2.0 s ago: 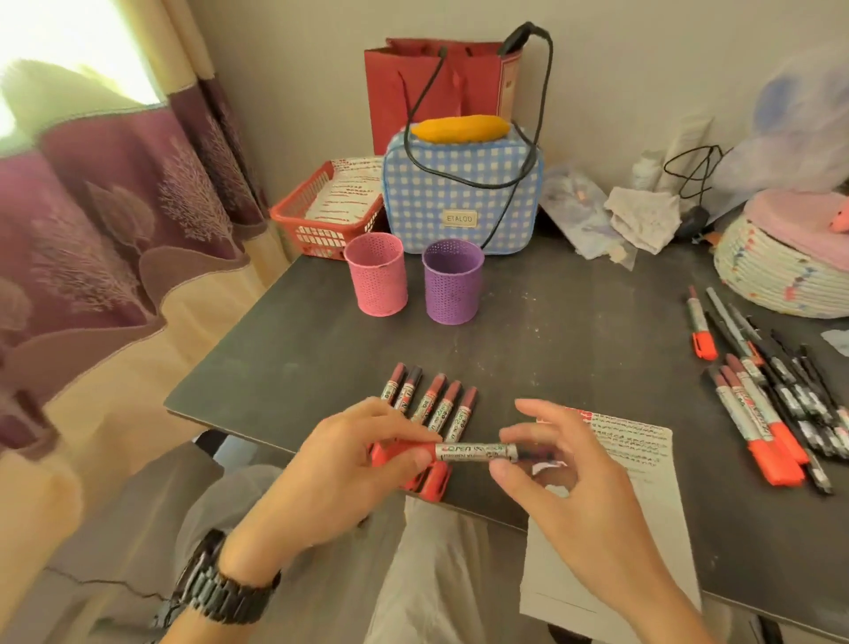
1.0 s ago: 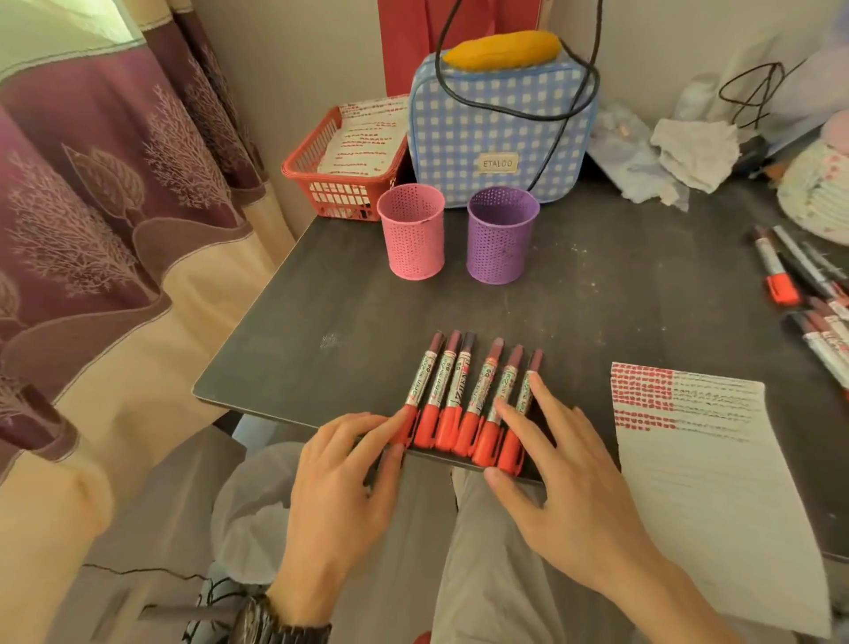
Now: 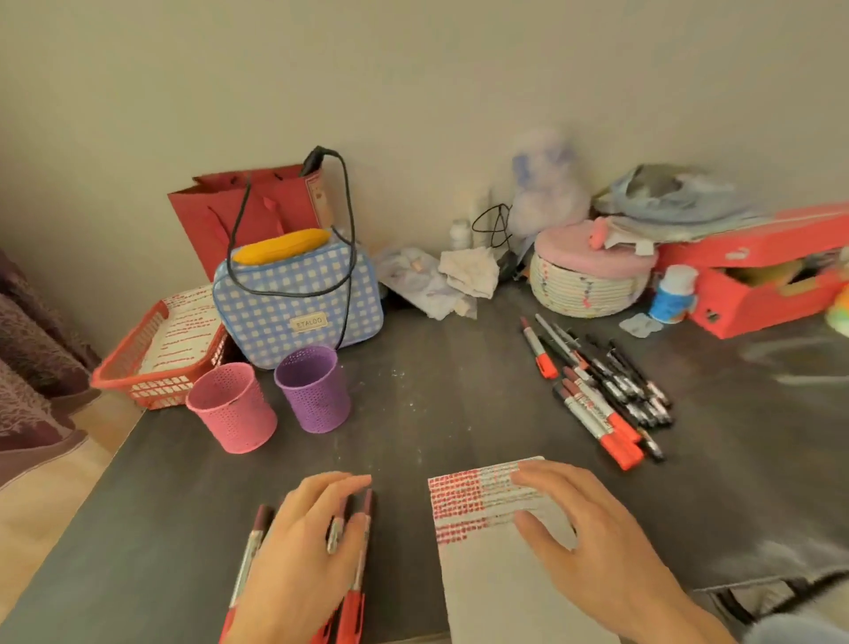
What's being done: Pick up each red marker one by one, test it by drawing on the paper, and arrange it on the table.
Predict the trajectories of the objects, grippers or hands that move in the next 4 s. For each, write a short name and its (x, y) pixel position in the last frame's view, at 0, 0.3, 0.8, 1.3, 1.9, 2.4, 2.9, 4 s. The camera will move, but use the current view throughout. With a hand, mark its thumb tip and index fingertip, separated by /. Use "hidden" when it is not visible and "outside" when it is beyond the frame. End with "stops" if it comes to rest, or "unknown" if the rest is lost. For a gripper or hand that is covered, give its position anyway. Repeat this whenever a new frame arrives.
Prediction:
red marker: (537, 348) (537, 348) (534, 341) (504, 358) (506, 444) (539, 561) (532, 581) (534, 483)
left hand: (360, 522)/(374, 486) (526, 438)/(535, 412) (545, 361)/(539, 358) (494, 365)/(488, 360) (451, 455)/(502, 501) (470, 542)/(482, 610) (481, 558)/(505, 629) (492, 545)/(452, 490)
right hand: (514, 524)/(504, 483) (597, 541)/(585, 503) (599, 513)/(578, 491) (604, 511)/(585, 491) (594, 494)/(587, 465) (536, 531)/(535, 559) (537, 489)/(579, 551) (487, 471)/(514, 500)

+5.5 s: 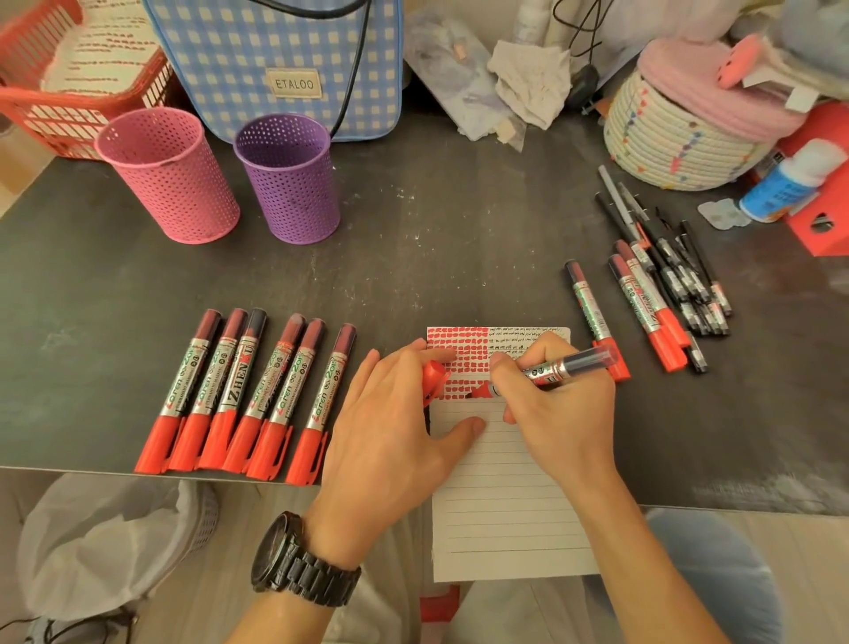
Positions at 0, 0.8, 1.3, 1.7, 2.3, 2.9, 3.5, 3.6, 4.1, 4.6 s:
red marker: (547, 372) (547, 374) (572, 367) (648, 360) (675, 383) (675, 388) (658, 393) (658, 392) (635, 404) (558, 436)
red marker cap: (432, 380) (432, 380) (432, 380) (431, 384) (512, 357) (565, 376) hidden hidden hidden hidden
left hand: (486, 422)/(451, 350) (485, 421)/(450, 350) (483, 421)/(451, 351) (478, 408)/(458, 347) (547, 362)/(513, 343) (605, 400)/(595, 372) (628, 399)/(622, 364) (627, 393)/(618, 366) (602, 400)/(588, 373) (484, 328)/(518, 278)
right hand: (498, 357)/(509, 385) (500, 357)/(512, 384) (524, 336)/(541, 372) (657, 353)/(610, 342) (697, 361)/(644, 384) (708, 362)/(640, 390) (700, 373)/(634, 397) (713, 383)/(633, 388) (711, 392)/(612, 373) (580, 457)/(543, 429)

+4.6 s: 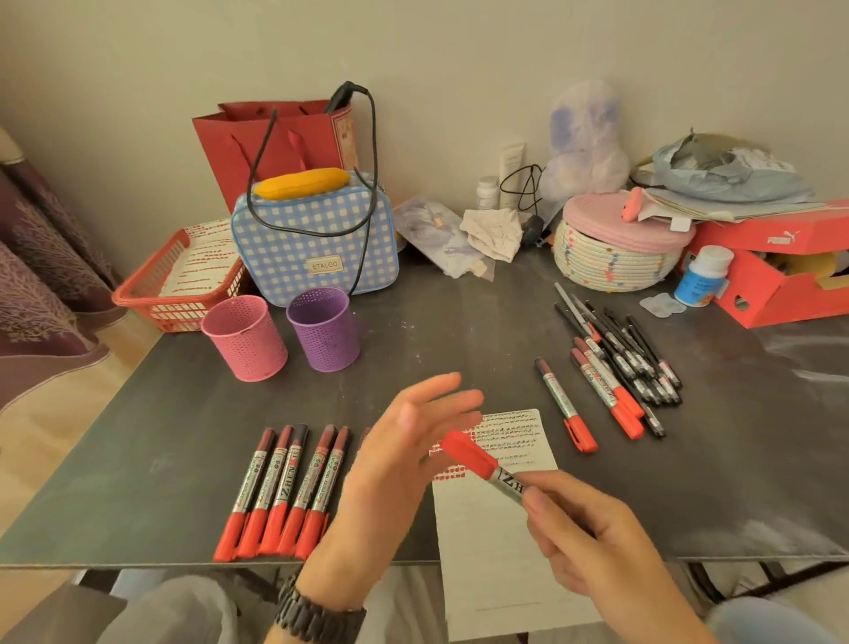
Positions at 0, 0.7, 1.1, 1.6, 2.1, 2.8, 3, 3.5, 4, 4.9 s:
red marker: (265, 490) (265, 490) (265, 490) (265, 490) (265, 490) (265, 490) (265, 490) (254, 484) stops
red marker with black end: (284, 489) (284, 489) (284, 489) (284, 489) (284, 489) (284, 489) (284, 489) (267, 483) stops
red marker: (308, 489) (308, 489) (308, 489) (308, 489) (308, 489) (308, 489) (308, 489) (279, 484) stops
red marker: (324, 491) (324, 491) (324, 491) (324, 491) (324, 491) (324, 491) (321, 490) (294, 484) stops
red marker: (351, 488) (351, 488) (351, 488) (351, 488) (351, 488) (351, 488) (340, 487) (313, 480) stops
red marker: (507, 482) (460, 553) (449, 533) (443, 531) (186, 478) (212, 497) (218, 495) (222, 489) (215, 489) (215, 489)
left hand: (424, 406)/(460, 377) (430, 427)/(407, 493) (418, 426)/(416, 478) (378, 529)/(398, 502) (139, 547)/(133, 513) (195, 574)/(189, 531) (208, 574)/(200, 530) (210, 562)/(203, 525) (209, 563)/(198, 520) (608, 445)/(600, 415)
right hand: (519, 494)/(500, 480) (479, 572)/(469, 568) (470, 550)/(462, 542) (442, 547)/(440, 512) (367, 524)/(378, 464) (320, 557)/(328, 486) (316, 559)/(325, 489) (288, 546)/(303, 478) (295, 553)/(303, 481) (634, 486)/(629, 461)

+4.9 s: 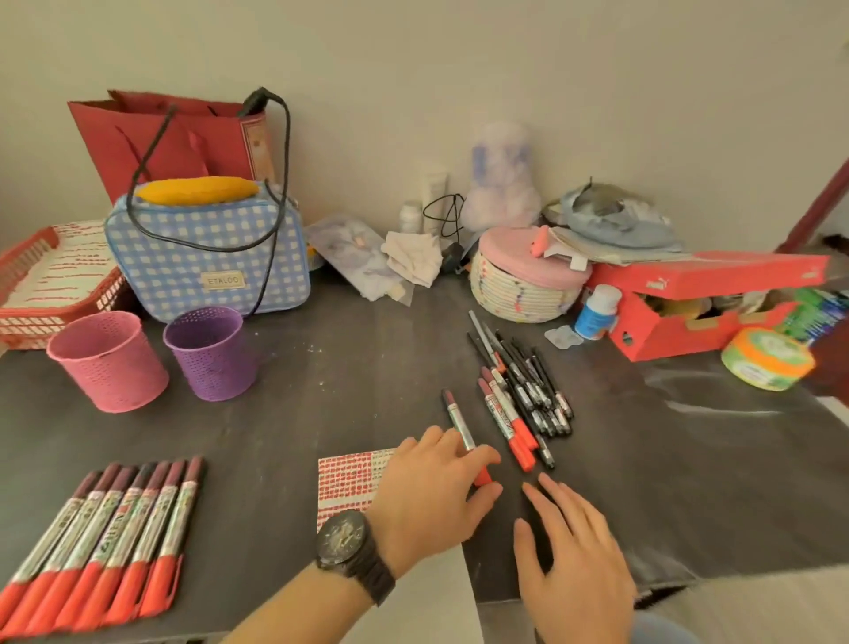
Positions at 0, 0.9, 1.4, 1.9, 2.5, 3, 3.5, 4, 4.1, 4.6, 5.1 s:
red marker: (463, 432) (410, 428) (388, 521) (384, 558) (403, 591) (487, 484) (432, 469) (427, 477) stops
left hand: (499, 482)/(495, 449) (362, 465)/(393, 455) (298, 524)/(336, 543) (304, 560)/(306, 596) (315, 565)/outside (251, 503)/(282, 564) (360, 533)/(333, 481) (361, 531)/(332, 484) (361, 531)/(332, 484) (361, 532)/(323, 498) (359, 532)/(327, 494)
right hand: (522, 523)/(523, 494) (528, 521)/(528, 492) (430, 533)/(427, 502) (373, 553)/(363, 549) (409, 513)/(424, 592) (510, 438)/(459, 472) (377, 449)/(388, 473) (384, 471)/(392, 490) (383, 472)/(391, 493) (379, 470)/(387, 487) (383, 472)/(391, 495)

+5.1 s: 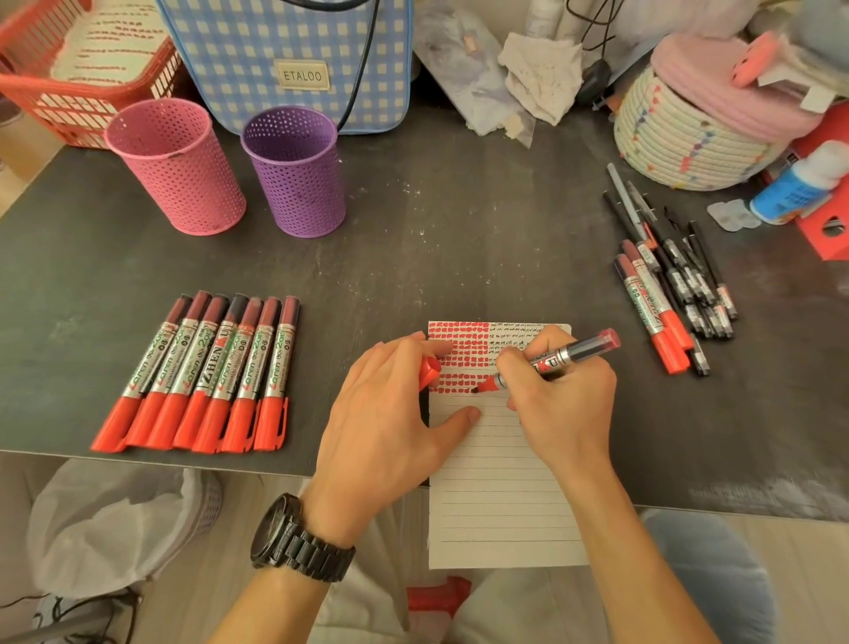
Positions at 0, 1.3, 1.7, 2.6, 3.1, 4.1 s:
red marker: (549, 361) (620, 361) (618, 384) (612, 399) (597, 400) (527, 438)
red marker cap: (428, 372) (430, 376) (418, 382) (499, 390) hidden hidden
left hand: (481, 410)/(446, 365) (458, 395)/(446, 367) (425, 387)/(436, 384) (518, 400)/(523, 369) (546, 401)/(556, 368) (512, 447)/(518, 345)
right hand: (508, 350)/(515, 376) (624, 353)/(584, 331) (629, 373)/(621, 381) (636, 384)/(609, 402) (653, 389)/(599, 392) (558, 453)/(530, 459)

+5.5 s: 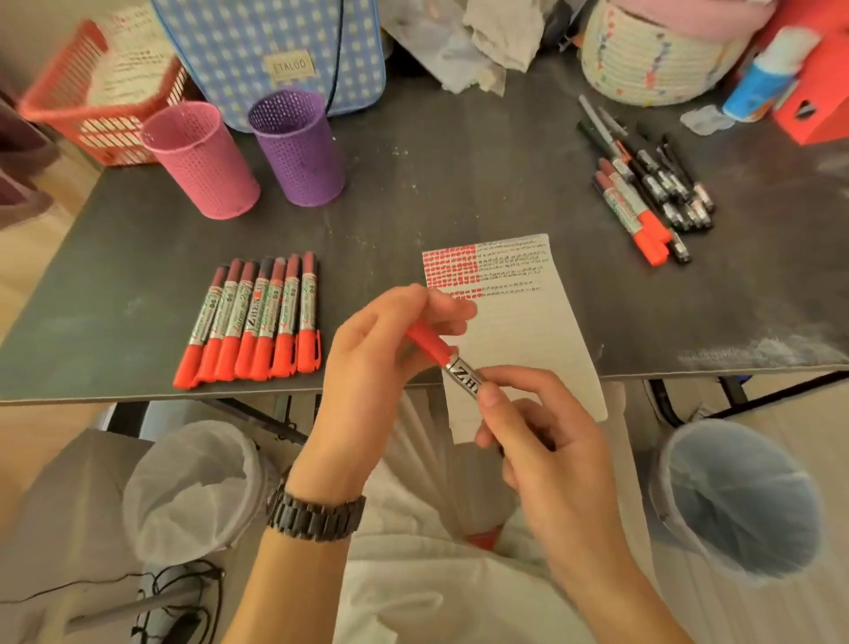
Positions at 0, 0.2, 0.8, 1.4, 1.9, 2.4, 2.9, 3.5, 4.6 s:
red marker: (463, 376) (457, 356) (359, 301) (343, 316) (338, 320) (334, 315) (329, 310) stops
red marker: (629, 218) (629, 218) (629, 218) (629, 218) (629, 218) (629, 218) (629, 218) (589, 231) (558, 337)
left hand: (418, 295)/(457, 316) (394, 336)/(414, 310) (295, 337)/(291, 305) (295, 340)/(299, 310) (297, 339)/(300, 306) (355, 283)/(360, 256) (613, 225)/(630, 212) (605, 206)/(586, 205) (514, 308)/(507, 358)
right hand: (486, 392)/(475, 379) (475, 358)/(469, 347) (350, 270)/(356, 233) (326, 281)/(343, 245) (321, 276)/(342, 246) (500, 261)/(490, 246) (592, 301)/(579, 285) (603, 296)/(585, 283) (606, 241)/(559, 273)

